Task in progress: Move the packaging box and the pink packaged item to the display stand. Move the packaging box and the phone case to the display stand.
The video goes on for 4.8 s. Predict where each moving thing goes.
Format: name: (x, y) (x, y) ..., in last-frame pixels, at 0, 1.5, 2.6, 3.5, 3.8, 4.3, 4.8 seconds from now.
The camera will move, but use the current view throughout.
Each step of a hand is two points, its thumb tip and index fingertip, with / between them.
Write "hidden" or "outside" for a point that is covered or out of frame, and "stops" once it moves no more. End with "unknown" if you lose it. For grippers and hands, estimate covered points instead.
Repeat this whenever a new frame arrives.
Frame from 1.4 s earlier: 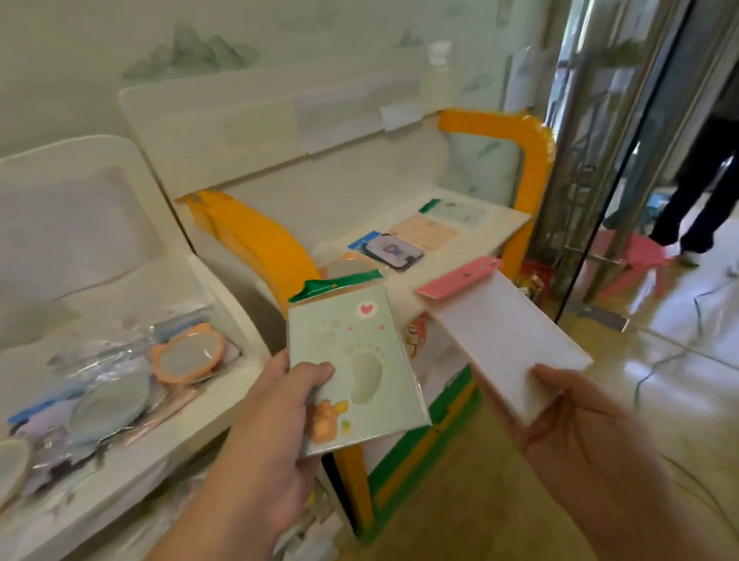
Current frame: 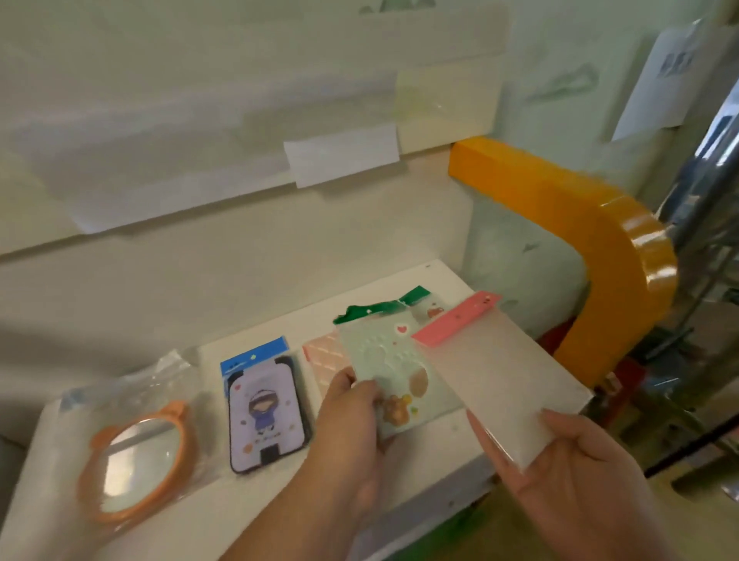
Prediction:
green packet with paw print and bear: (393, 364) (440, 317) stops
pink quilted packet: (502, 376) (399, 327) (344, 365) stops
left hand: (381, 395)/(386, 366) (280, 368)/(269, 333) (228, 404)/(194, 355) unknown
right hand: (558, 424)/(518, 360) (423, 338)/(403, 315) (325, 368)/(316, 319) unknown

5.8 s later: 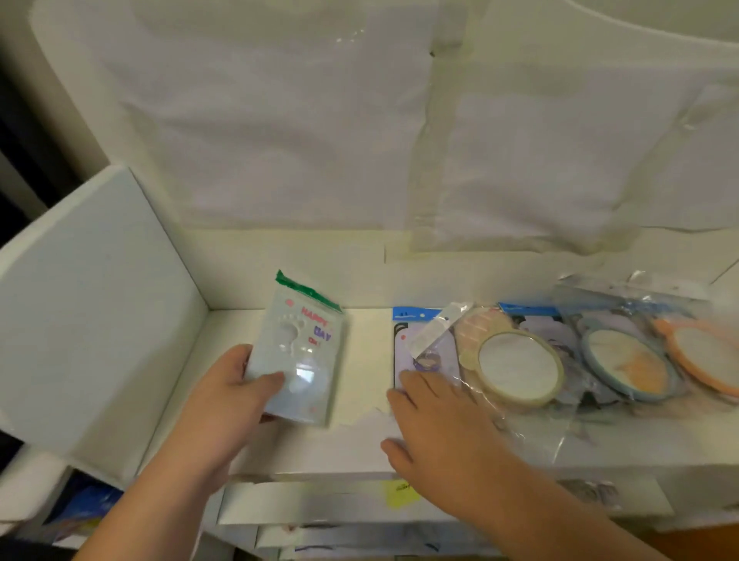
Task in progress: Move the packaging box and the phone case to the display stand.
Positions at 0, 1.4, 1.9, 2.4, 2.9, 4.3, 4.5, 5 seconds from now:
green Happy Day footprint packet: (297, 353) (477, 306) outside outside outside outside outside outside
purple cartoon phone case with blue header: (425, 356) (649, 347) outside outside outside outside outside outside
left hand: (289, 376)/(284, 360) (452, 321)/(466, 294) outside outside outside outside outside outside
right hand: (387, 438)/(397, 406) outside/(728, 355) unknown

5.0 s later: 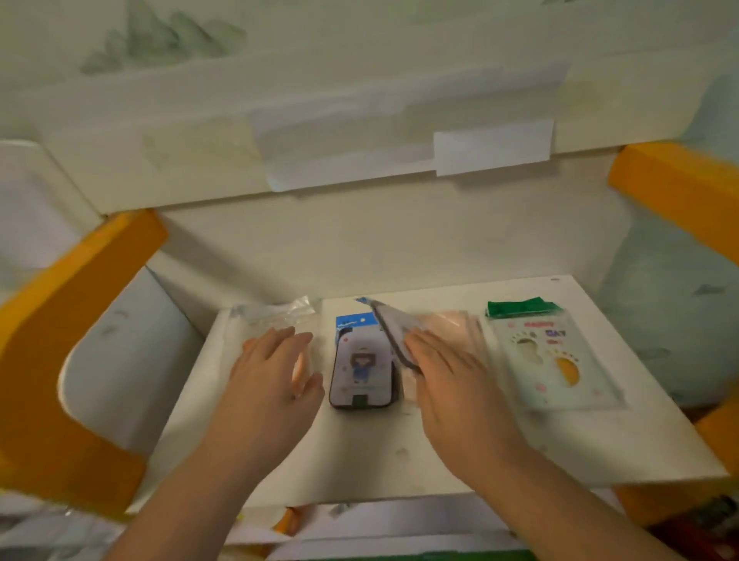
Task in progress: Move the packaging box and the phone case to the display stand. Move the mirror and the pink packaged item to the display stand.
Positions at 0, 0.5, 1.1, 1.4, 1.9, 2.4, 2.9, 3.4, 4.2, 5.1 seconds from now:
purple cartoon phone case with blue header: (396, 335) (355, 359) (362, 357) stops
left hand: (319, 370)/(310, 340) (280, 378)/(275, 331) (271, 373)/(265, 322) outside outside outside outside outside outside outside
right hand: (420, 393)/(409, 346) (329, 413)/(341, 391) (374, 353)/(373, 324) (174, 400)/(182, 352) outside outside outside outside outside outside

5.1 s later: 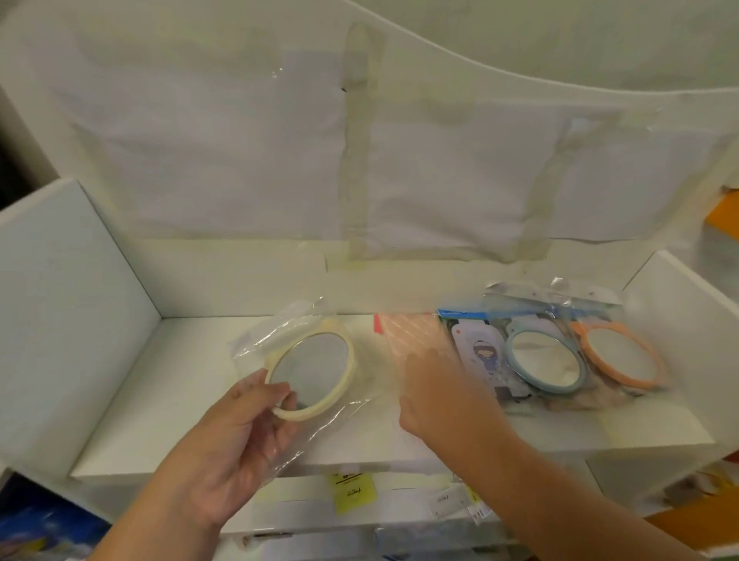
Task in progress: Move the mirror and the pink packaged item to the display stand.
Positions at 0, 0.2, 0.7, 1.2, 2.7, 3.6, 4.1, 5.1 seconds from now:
cream round mirror in clear bag: (312, 374) (315, 365) (331, 340) (557, 352) outside outside outside outside
pink quilted packet: (413, 347) (423, 328) (481, 323) outside outside outside outside outside
left hand: (290, 388)/(299, 360) (299, 384)/(315, 353) (323, 365)/(333, 330) (573, 391)/(623, 369) outside outside outside outside
right hand: (402, 389)/(413, 346) (435, 363)/(427, 322) (508, 340)/(503, 364) outside outside outside outside outside

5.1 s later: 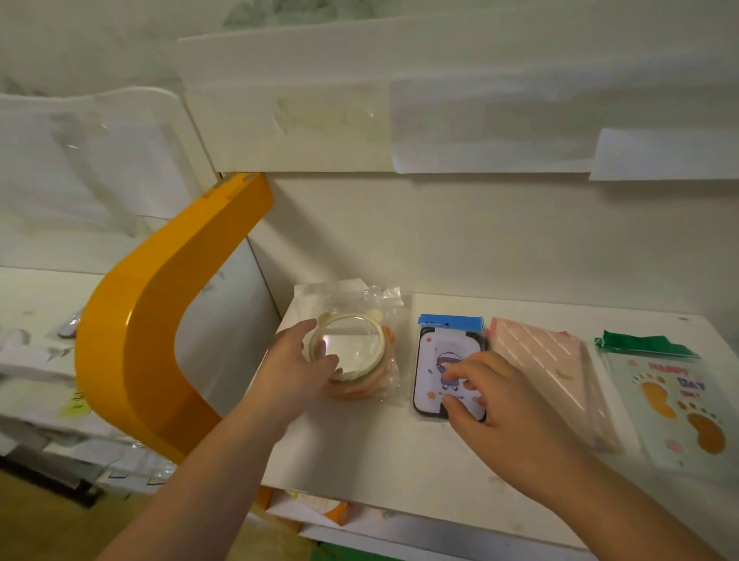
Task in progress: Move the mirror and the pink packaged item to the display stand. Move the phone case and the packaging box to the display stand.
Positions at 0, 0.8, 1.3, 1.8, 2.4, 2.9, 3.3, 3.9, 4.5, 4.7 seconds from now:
cream round mirror in clear bag: (348, 347) (363, 349) (370, 341) stops
purple cartoon phone case with blue header: hidden hidden hidden hidden (83, 312) (83, 312) (83, 312) (62, 310) outside outside
green packet with paw print and red motif: hidden hidden hidden hidden hidden hidden hidden (25, 303) (40, 297) (71, 303)
left hand: (334, 348)/(317, 312) (338, 345)/(325, 313) (339, 348)/(320, 315) (157, 348)/(132, 291) outside outside (41, 340)/(49, 316) (62, 312)/(69, 296) outside/(3, 296) outside
right hand: (445, 396)/(440, 375) (447, 381)/(441, 364) (448, 380)/(444, 364) (307, 369)/(303, 329) outside outside (4, 347)/(18, 328) (5, 330)/(33, 319) (3, 325)/(35, 308) (27, 335)/(70, 309)

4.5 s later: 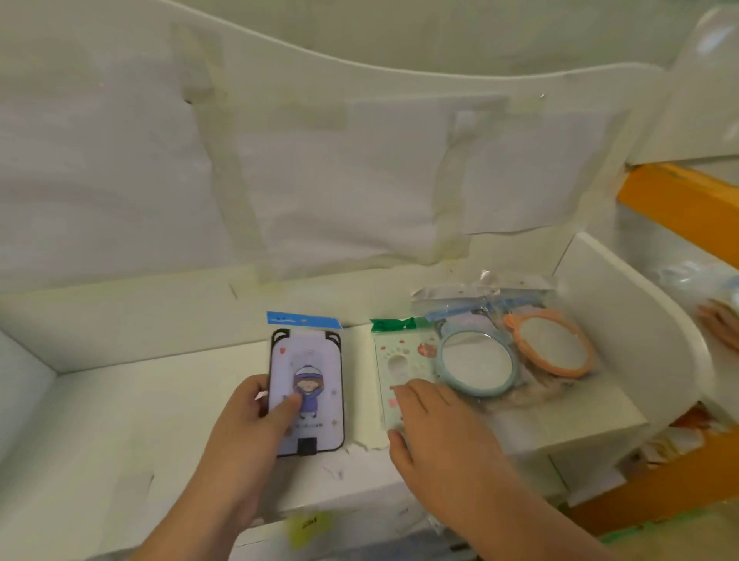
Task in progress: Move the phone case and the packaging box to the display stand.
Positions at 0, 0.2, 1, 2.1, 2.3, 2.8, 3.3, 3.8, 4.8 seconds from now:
purple cartoon phone case with blue header: (307, 387) (304, 397) (255, 407) (287, 426) (345, 410) outside outside outside outside
green packet with paw print and red motif: (404, 368) (404, 368) (368, 372) (414, 344) (514, 383) outside outside outside outside
left hand: (298, 395)/(296, 390) (296, 409)/(298, 400) (254, 417)/(255, 406) (277, 438)/(286, 413) (335, 426)/(345, 397) outside/(731, 413) outside outside outside
right hand: (388, 423)/(388, 386) (369, 432)/(390, 378) (324, 423)/(358, 372) (450, 380)/(424, 353) (550, 418)/(539, 371) unknown

